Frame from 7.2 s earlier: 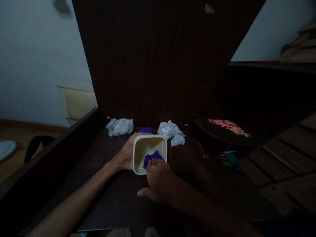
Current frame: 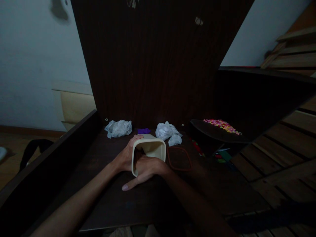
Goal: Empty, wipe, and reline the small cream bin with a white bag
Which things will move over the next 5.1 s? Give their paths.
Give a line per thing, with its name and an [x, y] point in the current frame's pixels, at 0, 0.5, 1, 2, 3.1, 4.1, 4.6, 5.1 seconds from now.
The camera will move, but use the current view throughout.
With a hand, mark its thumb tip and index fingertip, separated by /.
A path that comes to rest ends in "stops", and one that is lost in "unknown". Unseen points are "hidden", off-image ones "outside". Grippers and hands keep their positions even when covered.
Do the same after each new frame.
purple wiping cloth: hidden [149, 166] [144, 152] [146, 167] [149, 153] [145, 168] [150, 154] [145, 155]
right hand: [122, 193]/[126, 162] [133, 213]/[147, 167] [130, 194]/[135, 162] [141, 227]/[142, 169] [131, 194]/[136, 167] [136, 213]/[141, 167] [132, 199]/[136, 161] [130, 204]/[130, 166]

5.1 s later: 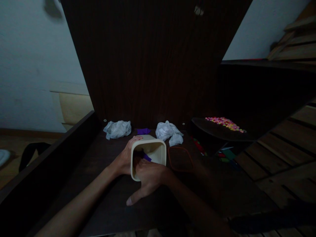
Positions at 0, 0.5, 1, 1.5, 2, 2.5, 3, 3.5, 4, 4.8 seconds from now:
small cream plastic bin: [149, 157] [150, 158] [150, 158] [148, 157] [149, 157] [149, 157] [152, 143] [145, 149] [142, 150] [145, 153]
purple wiping cloth: [144, 157] [153, 167] [149, 155] [145, 158] [152, 166] [152, 159] [148, 152] [138, 154] [139, 162] [142, 149]
left hand: [145, 172]/[141, 141] [145, 174]/[142, 142] [146, 175]/[142, 142] [144, 172]/[141, 142] [145, 173]/[141, 140] [145, 170]/[137, 138] [138, 155]/[138, 137] [135, 151]/[133, 136] [139, 162]/[131, 137] [142, 166]/[136, 141]
right hand: [129, 210]/[129, 168] [139, 227]/[145, 172] [132, 201]/[136, 167] [130, 212]/[131, 168] [148, 199]/[145, 171] [150, 170]/[147, 165] [146, 164]/[142, 158] [124, 164]/[128, 157] [128, 185]/[133, 164] [135, 193]/[137, 170]

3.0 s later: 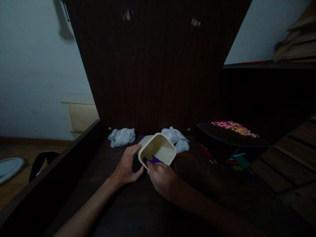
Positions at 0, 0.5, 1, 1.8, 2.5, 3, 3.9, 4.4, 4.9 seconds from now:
small cream plastic bin: [157, 151] [150, 157] [147, 159] [149, 162] [148, 160] [148, 161] [150, 164] stops
purple wiping cloth: [153, 161] [142, 163] [143, 171] [147, 157] [143, 163] [145, 175] [150, 161] [148, 159] [146, 167]
left hand: [142, 164]/[142, 146] [139, 160]/[137, 144] [143, 171]/[135, 145] [147, 176]/[140, 149] [145, 175]/[137, 146] [145, 178]/[138, 147] [148, 181]/[140, 149] [149, 182]/[141, 149] [148, 177]/[140, 149]
right hand: [151, 173]/[146, 167] [128, 174]/[132, 166] [132, 198]/[137, 174] [139, 206]/[142, 180] [131, 225]/[129, 169] [148, 206]/[138, 182] [148, 214]/[147, 182] [140, 212]/[141, 178] [140, 226]/[133, 173]

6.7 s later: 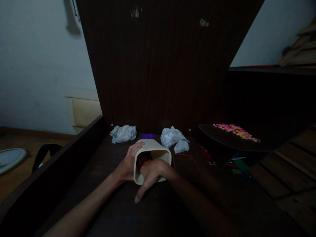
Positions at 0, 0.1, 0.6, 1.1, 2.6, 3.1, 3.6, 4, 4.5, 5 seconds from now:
small cream plastic bin: [152, 161] [152, 161] [151, 160] [153, 161] [152, 160] [153, 160] [155, 150] [153, 150] [148, 153] [147, 156]
purple wiping cloth: [146, 156] [145, 157] [145, 168] [154, 170] [148, 173] [156, 166] [151, 158] [147, 159] [141, 161] [151, 165]
left hand: [148, 174]/[143, 148] [148, 174]/[143, 148] [146, 170]/[142, 145] [148, 176]/[143, 146] [147, 176]/[142, 145] [149, 171]/[144, 143] [144, 161]/[141, 141] [145, 164]/[140, 140] [144, 160]/[137, 140] [147, 170]/[137, 142]
right hand: [136, 207]/[141, 178] [134, 210]/[136, 171] [143, 184]/[134, 174] [157, 226]/[147, 176] [151, 213]/[142, 178] [156, 183]/[150, 170] [152, 172]/[146, 160] [140, 165]/[139, 162] [131, 176]/[133, 164] [142, 192]/[146, 168]

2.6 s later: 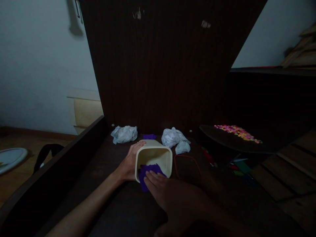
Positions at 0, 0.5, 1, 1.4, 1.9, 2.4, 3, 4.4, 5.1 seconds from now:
small cream plastic bin: [154, 161] [154, 160] [156, 150] [154, 150] [149, 154] [148, 156] [150, 158] stops
purple wiping cloth: [150, 174] [157, 166] [152, 159] [148, 160] [142, 161] [152, 166] [147, 155] [150, 161] [147, 160]
left hand: [149, 177]/[144, 145] [150, 172]/[146, 144] [145, 161]/[142, 141] [146, 165]/[142, 141] [145, 160]/[139, 140] [148, 171]/[139, 142] [148, 171]/[140, 146] [148, 173]/[140, 147] [148, 167]/[139, 144]
right hand: [152, 214]/[143, 179] [157, 184]/[151, 171] [154, 172]/[147, 160] [141, 165]/[140, 163] [133, 177]/[134, 165] [143, 193]/[147, 168] [138, 198]/[140, 172] [147, 206]/[143, 172] [134, 210]/[134, 165]

